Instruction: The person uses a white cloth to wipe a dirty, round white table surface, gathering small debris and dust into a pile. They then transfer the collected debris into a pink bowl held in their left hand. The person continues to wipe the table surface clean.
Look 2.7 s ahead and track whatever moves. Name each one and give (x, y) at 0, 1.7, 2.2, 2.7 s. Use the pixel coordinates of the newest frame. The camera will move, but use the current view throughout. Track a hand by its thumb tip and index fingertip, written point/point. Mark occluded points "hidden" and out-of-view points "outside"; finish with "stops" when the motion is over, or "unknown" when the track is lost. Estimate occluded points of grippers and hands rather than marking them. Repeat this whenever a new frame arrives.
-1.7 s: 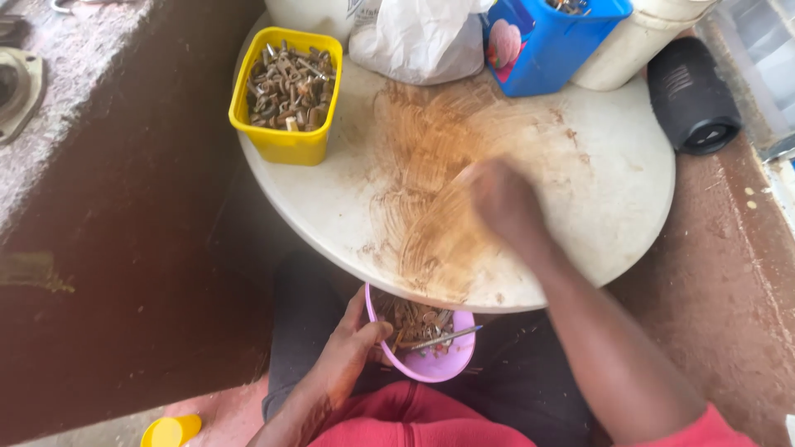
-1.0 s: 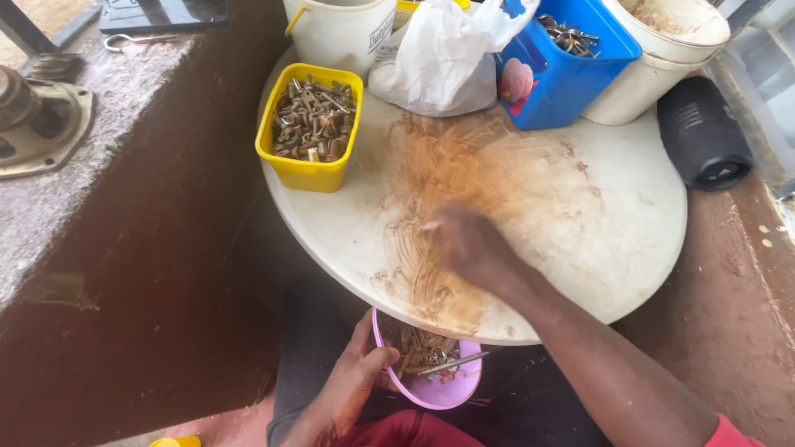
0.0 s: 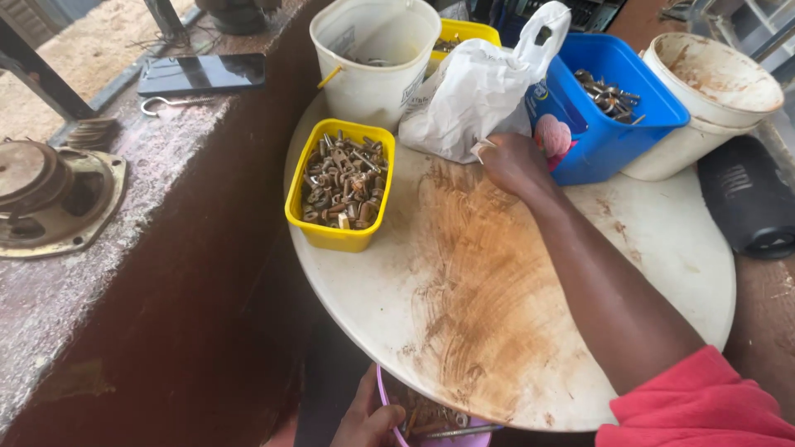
small white cloth: (481, 149) (613, 145) (724, 255) (720, 334)
blue ice cream tub: (602, 107) (597, 106) (656, 182) (723, 256)
right hand: (480, 146)/(493, 165) (620, 131)/(617, 122) (732, 238)/(716, 228) (740, 322)/(738, 309)

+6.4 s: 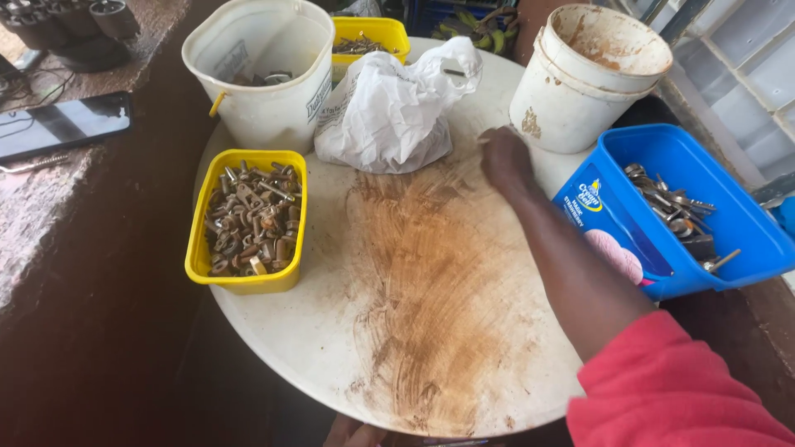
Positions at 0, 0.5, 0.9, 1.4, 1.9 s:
small white cloth: (482, 140) (444, 167) (451, 174) (449, 191) (482, 154)
right hand: (485, 153)/(481, 144) (446, 169)/(436, 168) (451, 177)/(443, 173) (465, 184)/(451, 184) (488, 165)/(475, 156)

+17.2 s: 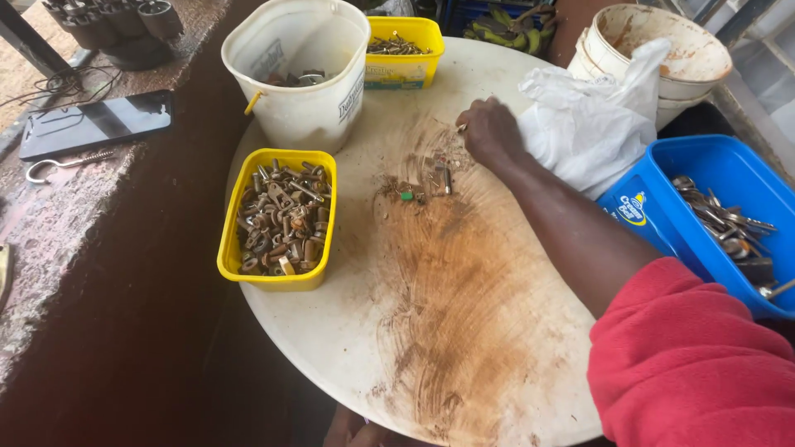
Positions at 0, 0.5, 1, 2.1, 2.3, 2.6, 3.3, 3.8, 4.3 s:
small white cloth: (461, 128) (475, 142) (468, 141) (462, 111) (447, 125) (454, 118) (390, 167) (462, 140) (463, 176)
pink bowl of metal scraps: hidden hidden (350, 404) (407, 344) (407, 341) (407, 340) (409, 339) (400, 357) outside
pile of small metal debris: (419, 184) (419, 184) (419, 184) (419, 184) (419, 184) (419, 184) (419, 197) (428, 216) (428, 216)
right hand: (467, 132)/(459, 137) (478, 132)/(471, 129) (476, 134)/(477, 128) (470, 116)/(460, 112) (459, 137)/(446, 134) (458, 119)/(445, 125) (400, 162)/(389, 172) (468, 142)/(458, 141) (465, 177)/(476, 177)

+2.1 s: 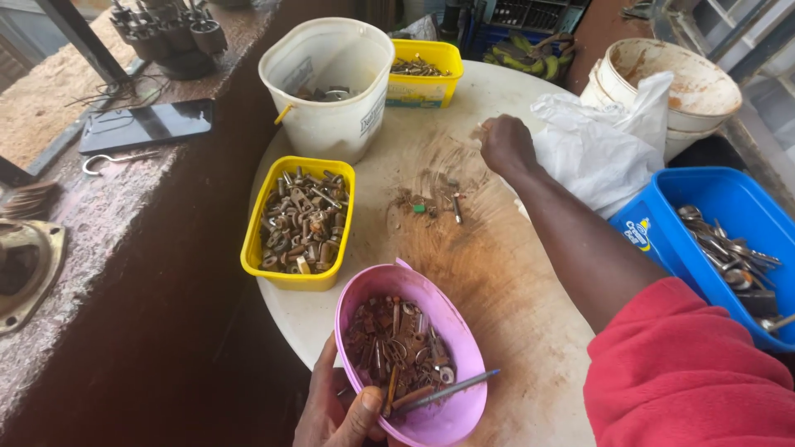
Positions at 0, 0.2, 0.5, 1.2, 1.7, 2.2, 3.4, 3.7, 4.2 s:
small white cloth: (478, 133) (463, 146) (470, 139) (406, 182) (477, 161) (476, 195) (457, 184) (411, 208) (379, 304)
pink bowl of metal scraps: (410, 354) (411, 351) (411, 350) (412, 349) (403, 366) outside outside (355, 438) (392, 440)
pile of small metal debris: (427, 201) (427, 201) (427, 201) (431, 213) (439, 232) (439, 232) (439, 232) (437, 244) (423, 336)
left hand: (373, 390)/(342, 326) (375, 391)/(345, 323) (374, 394)/(344, 327) (374, 390)/(346, 324) (359, 404)/(342, 335) outside/(279, 428) outside outside/(310, 409) (356, 445)/(340, 386)
right hand: (486, 138)/(476, 134) (474, 158)/(461, 154) (474, 140)/(461, 146) (415, 178)/(405, 187) (483, 163)/(473, 161) (478, 196)/(489, 197) (452, 172)/(443, 170) (415, 200)/(401, 200) (379, 295)/(366, 304)

